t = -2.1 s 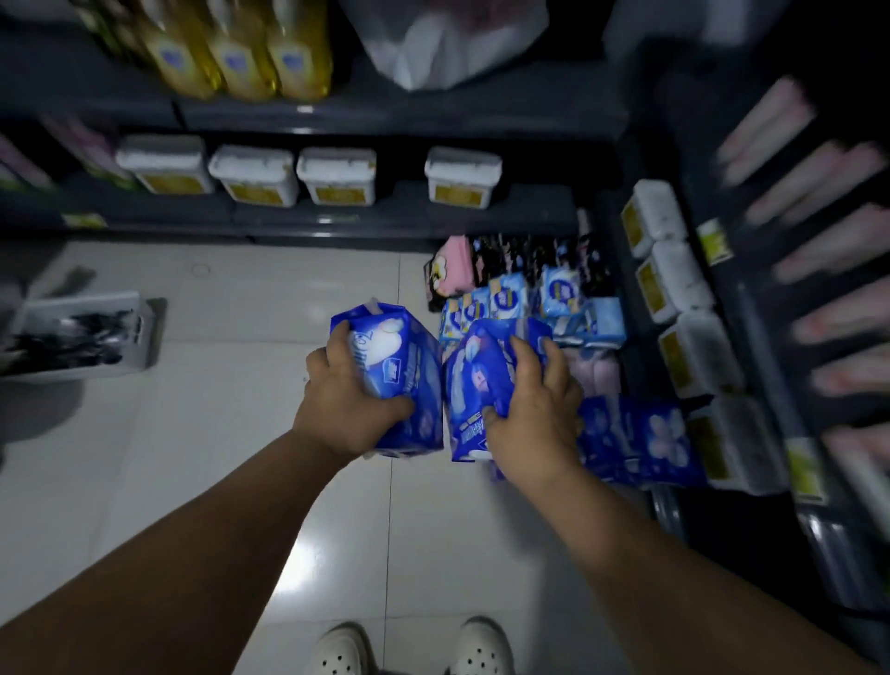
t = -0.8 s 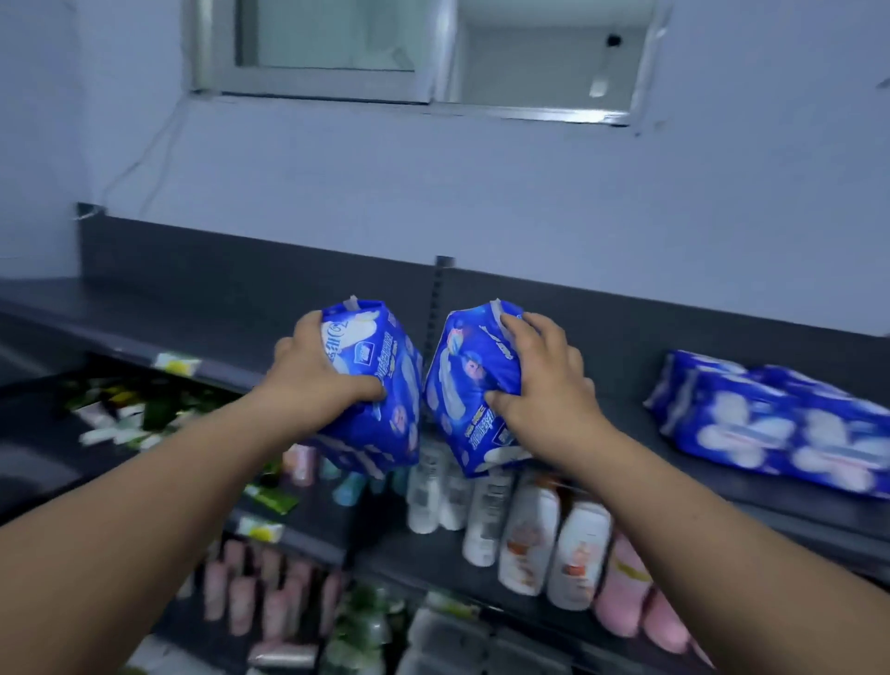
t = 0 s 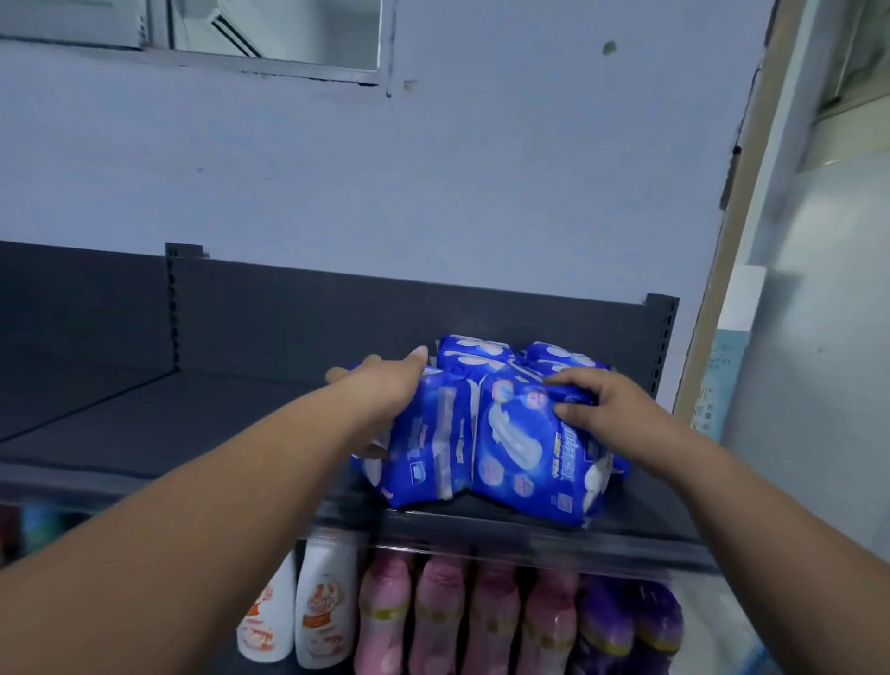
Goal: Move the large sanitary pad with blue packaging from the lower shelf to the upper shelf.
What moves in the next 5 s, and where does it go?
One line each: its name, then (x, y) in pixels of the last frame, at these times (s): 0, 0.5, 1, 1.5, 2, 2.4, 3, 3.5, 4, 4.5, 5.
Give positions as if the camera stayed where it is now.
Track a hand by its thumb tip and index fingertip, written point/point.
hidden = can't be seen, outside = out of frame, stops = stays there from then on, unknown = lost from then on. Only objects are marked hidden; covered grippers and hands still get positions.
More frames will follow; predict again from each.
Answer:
large blue sanitary pad pack: (424, 438) (416, 440) (431, 434) (455, 454) (455, 454) (455, 454) (473, 443) (464, 451) stops
large blue sanitary pad pack: (535, 445) (543, 447) (555, 441) (646, 434) (653, 406) (697, 438) (581, 452) (569, 473) hidden hidden hidden
left hand: (417, 347)/(382, 372) (400, 432)/(409, 370) (432, 429)/(414, 374) (571, 450)/(616, 268) (661, 367)/(610, 358) (568, 388)/(527, 331) (472, 447)/(477, 375) (224, 510)/(198, 393) outside outside outside
right hand: (551, 410)/(538, 384) (576, 403)/(571, 389) (605, 407)/(622, 417) (645, 424)/(655, 445) (698, 383)/(654, 372) (680, 422)/(699, 327) (568, 474)/(575, 374) (295, 503)/(319, 412) outside outside outside

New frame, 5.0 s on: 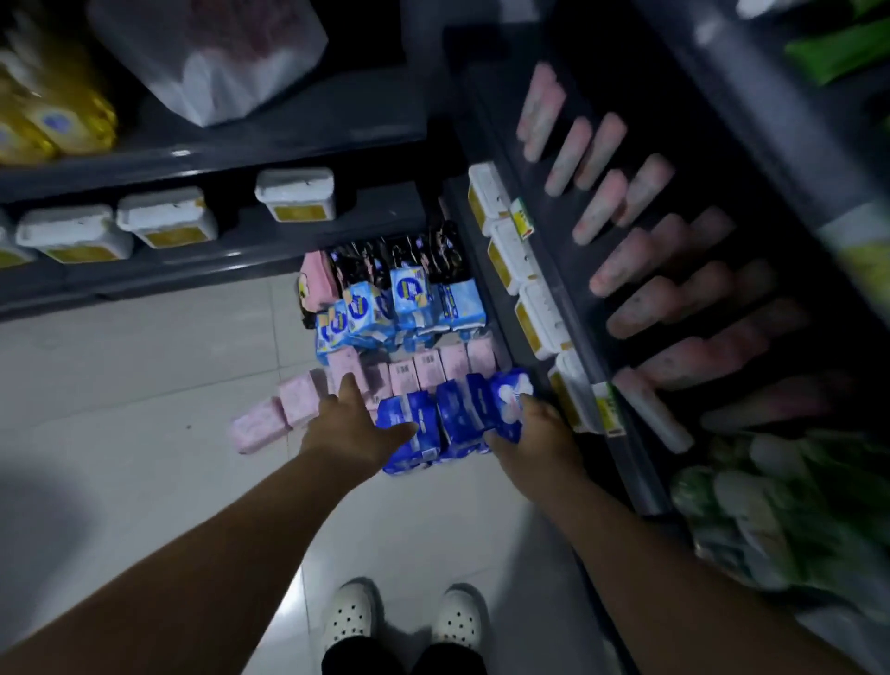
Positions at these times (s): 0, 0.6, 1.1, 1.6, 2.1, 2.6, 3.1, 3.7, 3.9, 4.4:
large blue sanitary pad pack: (409, 422) (406, 416) (395, 414) (378, 358) outside hidden hidden hidden hidden hidden
large blue sanitary pad pack: (462, 411) (462, 403) (454, 406) (490, 362) outside hidden hidden hidden hidden hidden
left hand: (417, 424)/(362, 384) (444, 424)/(384, 405) (417, 423)/(366, 399) (368, 352)/(345, 330) outside unknown
right hand: (485, 434)/(519, 396) (440, 424)/(474, 385) (443, 428)/(469, 383) (490, 352)/(525, 319) unknown

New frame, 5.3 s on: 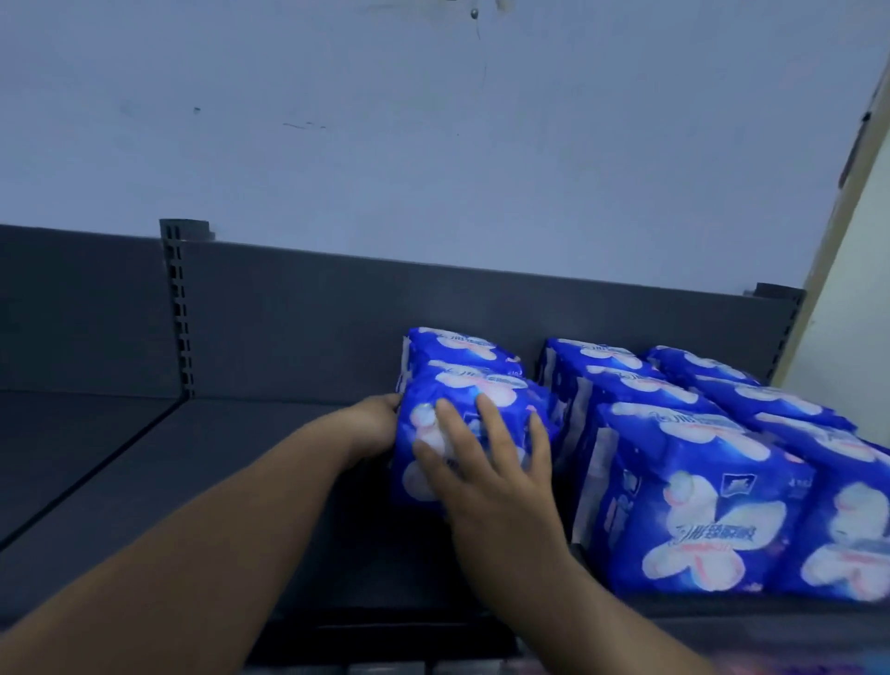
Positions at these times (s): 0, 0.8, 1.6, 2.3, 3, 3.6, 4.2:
large blue sanitary pad pack: (470, 434) (498, 403) stops
left hand: (419, 413)/(429, 415) (12, 550)/outside unknown
right hand: (450, 492)/(428, 453) (25, 658)/(58, 558) unknown

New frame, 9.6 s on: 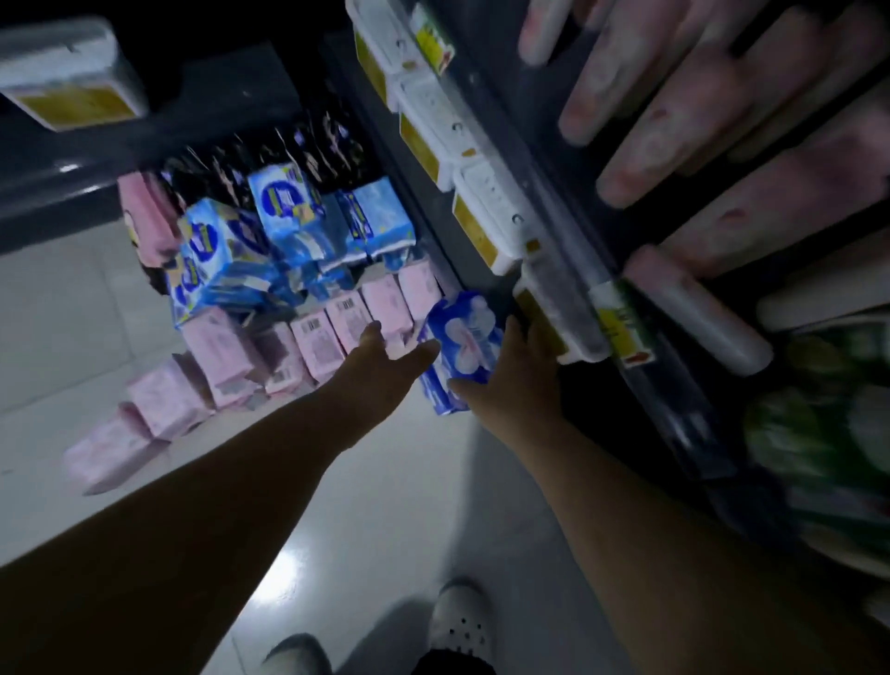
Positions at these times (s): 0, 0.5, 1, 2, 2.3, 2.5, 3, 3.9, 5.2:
large blue sanitary pad pack: (466, 337) (415, 355) (348, 426) (112, 463) hidden hidden hidden hidden hidden
large blue sanitary pad pack: (442, 390) (436, 378) (433, 371) (347, 401) hidden hidden hidden hidden hidden
left hand: (434, 334)/(377, 316) (435, 367)/(409, 355) (361, 427)/(321, 420) (161, 452)/(151, 397) unknown
right hand: (444, 379)/(513, 314) (410, 401)/(476, 341) (423, 389)/(469, 342) (326, 445)/(478, 290) unknown

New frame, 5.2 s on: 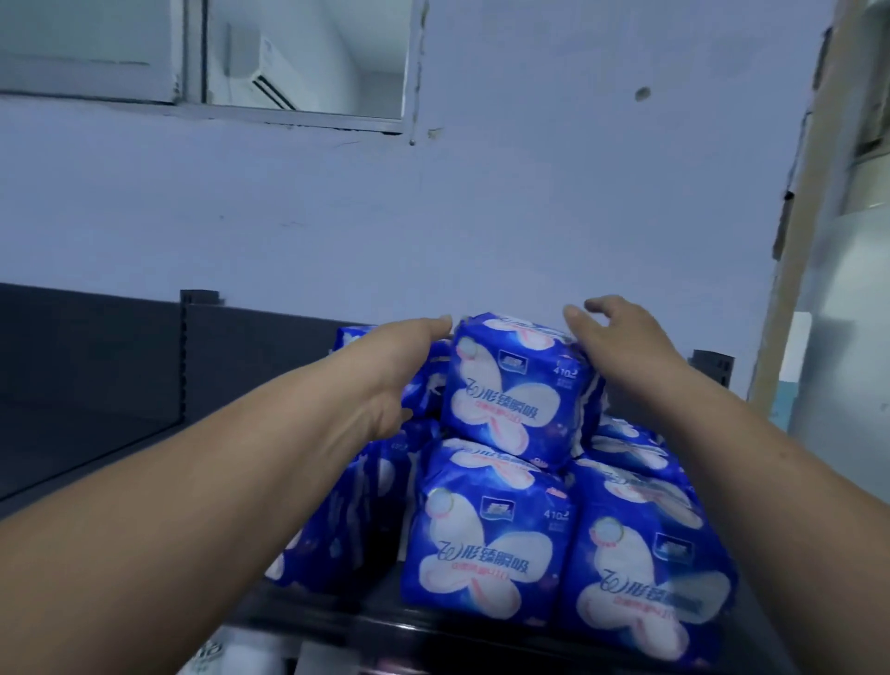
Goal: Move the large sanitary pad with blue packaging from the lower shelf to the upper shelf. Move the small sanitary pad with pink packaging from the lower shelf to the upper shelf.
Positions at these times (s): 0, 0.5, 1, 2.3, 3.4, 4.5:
large blue sanitary pad pack: (515, 390) (486, 387) hidden hidden hidden hidden
left hand: (453, 332)/(443, 354) (168, 363)/(119, 333) outside unknown
right hand: (565, 303)/(580, 301) (227, 353)/(255, 323) outside unknown

